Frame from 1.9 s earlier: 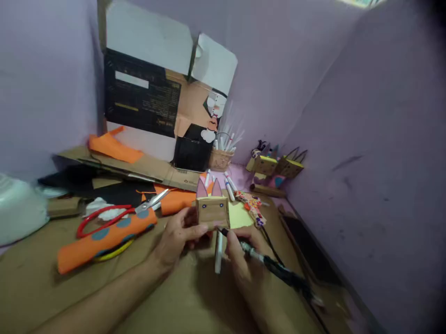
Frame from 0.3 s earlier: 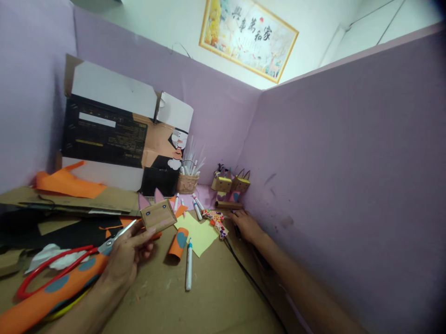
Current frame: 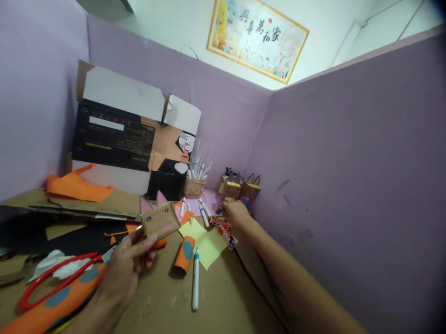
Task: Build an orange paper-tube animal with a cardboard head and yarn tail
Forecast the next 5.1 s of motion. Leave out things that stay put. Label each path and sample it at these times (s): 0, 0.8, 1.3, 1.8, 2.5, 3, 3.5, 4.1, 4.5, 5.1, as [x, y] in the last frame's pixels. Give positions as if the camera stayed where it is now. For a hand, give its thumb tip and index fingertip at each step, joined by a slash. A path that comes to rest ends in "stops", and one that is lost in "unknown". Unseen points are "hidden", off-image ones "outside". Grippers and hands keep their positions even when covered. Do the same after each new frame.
cardboard animal head with pink ears: [160, 222] [172, 231] [190, 249] [186, 256] [178, 242] [193, 246] [187, 246] [184, 249] [184, 248] [177, 239]
left hand: [161, 237]/[154, 229] [170, 243]/[166, 231] [182, 261]/[183, 244] [177, 251]/[180, 244] [170, 244]/[165, 237] [179, 253]/[178, 242] [178, 256]/[181, 241] [173, 254]/[180, 242] [174, 257]/[180, 240] [171, 246]/[171, 237]

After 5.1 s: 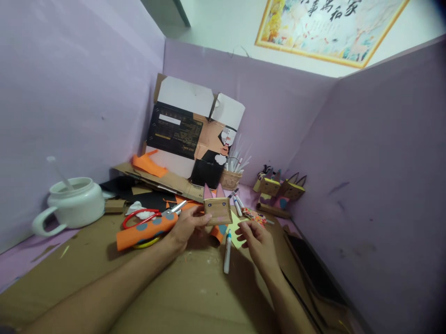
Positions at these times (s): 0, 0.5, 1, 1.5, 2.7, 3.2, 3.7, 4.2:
cardboard animal head with pink ears: [217, 211] [210, 199] [204, 198] [204, 197] [240, 190] [238, 186] [239, 195] [262, 199]
short orange paper tube with blue spot: [218, 234] [218, 234] [218, 234] [218, 234] [218, 234] [218, 234] [218, 234] [223, 223]
left hand: [213, 214]/[212, 209] [206, 207]/[204, 204] [200, 204]/[197, 202] [200, 203]/[197, 202] [235, 196]/[234, 188] [239, 192]/[231, 185] [234, 199]/[233, 192] [226, 228]/[226, 213]
right hand: [243, 222]/[239, 229] [256, 216]/[250, 219] [241, 202]/[240, 206] unknown

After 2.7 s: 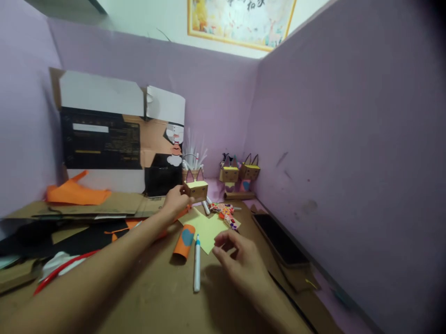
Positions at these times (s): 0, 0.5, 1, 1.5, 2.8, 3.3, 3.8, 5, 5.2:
cardboard animal head with pink ears: [197, 191] [193, 188] [189, 201] [217, 195] [184, 223] [181, 231] [177, 237] [156, 224] [158, 225]
short orange paper tube with blue spot: [184, 243] [184, 243] [184, 243] [187, 232] hidden [172, 260] [161, 276] [124, 289] [124, 289]
left hand: [193, 200]/[191, 191] [194, 195]/[186, 189] [180, 209]/[183, 198] [189, 240]/[189, 221] unknown
right hand: [216, 247]/[214, 245] [190, 235]/[199, 234] [197, 208]/[196, 196] [214, 199]/[215, 191] [180, 230]/[184, 216] [176, 242]/[182, 222] [174, 254]/[178, 229] [161, 244]/[154, 247] [158, 246]/[156, 251]

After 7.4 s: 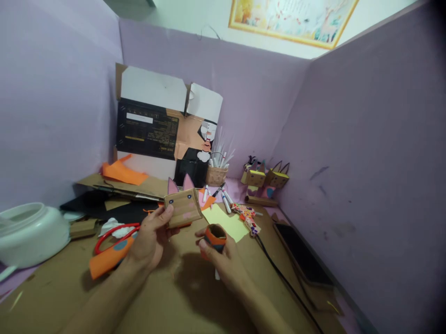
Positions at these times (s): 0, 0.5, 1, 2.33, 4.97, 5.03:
cardboard animal head with pink ears: [183, 208] [207, 212] [209, 222] [220, 235] [204, 218] [204, 218]
short orange paper tube with blue spot: [215, 240] [219, 248] [220, 252] hidden [198, 250] [198, 250]
left hand: [175, 207]/[178, 204] [204, 211]/[206, 200] [203, 222]/[204, 204] [206, 254]/[208, 220] [162, 222]/[166, 217] [161, 225]/[164, 222]
right hand: [201, 241]/[201, 235] [192, 266]/[202, 252] [192, 268]/[203, 255] unknown

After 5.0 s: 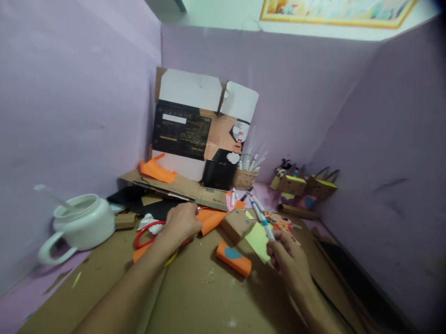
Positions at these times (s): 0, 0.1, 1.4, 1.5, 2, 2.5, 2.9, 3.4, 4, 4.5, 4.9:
white marker with blue band: hidden hidden [256, 237] [256, 235] [253, 238] [244, 245] [246, 247] [241, 260] [258, 199] [257, 207] [257, 207]
small white marker cap: hidden hidden [229, 221] [238, 233] [220, 214] [221, 219] [231, 231] [229, 247] [254, 191] hidden hidden
left hand: [196, 223]/[198, 218] [194, 226]/[196, 222] [234, 218]/[231, 222] [242, 228]/[238, 232] [227, 219]/[229, 218] [223, 220]/[223, 215] [234, 222]/[228, 228] [235, 225]/[231, 247] [210, 207]/[215, 211] [232, 238]/[227, 230] [252, 221]/[238, 209]

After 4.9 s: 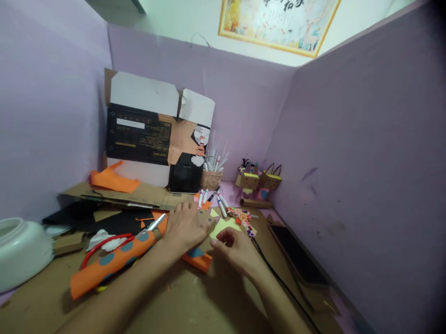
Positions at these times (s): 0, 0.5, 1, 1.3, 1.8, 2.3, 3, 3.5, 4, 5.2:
cardboard animal head with pink ears: [206, 221] [202, 224] [207, 215] [207, 217] [198, 226] [177, 211] [183, 214] [196, 227] [201, 221] [208, 236]
short orange paper tube with blue spot: [197, 259] [197, 259] [197, 259] [197, 259] [197, 259] [189, 256] [201, 244] [200, 250] [203, 251] [203, 262]
left hand: [209, 219]/[198, 209] [179, 244]/[190, 233] [196, 221]/[200, 216] [198, 222]/[194, 215] [191, 235]/[195, 215] [173, 216]/[172, 203] [178, 221]/[176, 206] [190, 231]/[187, 213] [193, 225]/[193, 211] [201, 248]/[196, 219]
right hand: [214, 239]/[217, 241] [209, 222]/[218, 222] [213, 221]/[216, 208] [214, 221]/[217, 209] [210, 233]/[211, 211] [188, 260]/[188, 244] [190, 252]/[198, 238] [187, 254]/[188, 241] [185, 256]/[192, 249] [208, 277]/[199, 247]

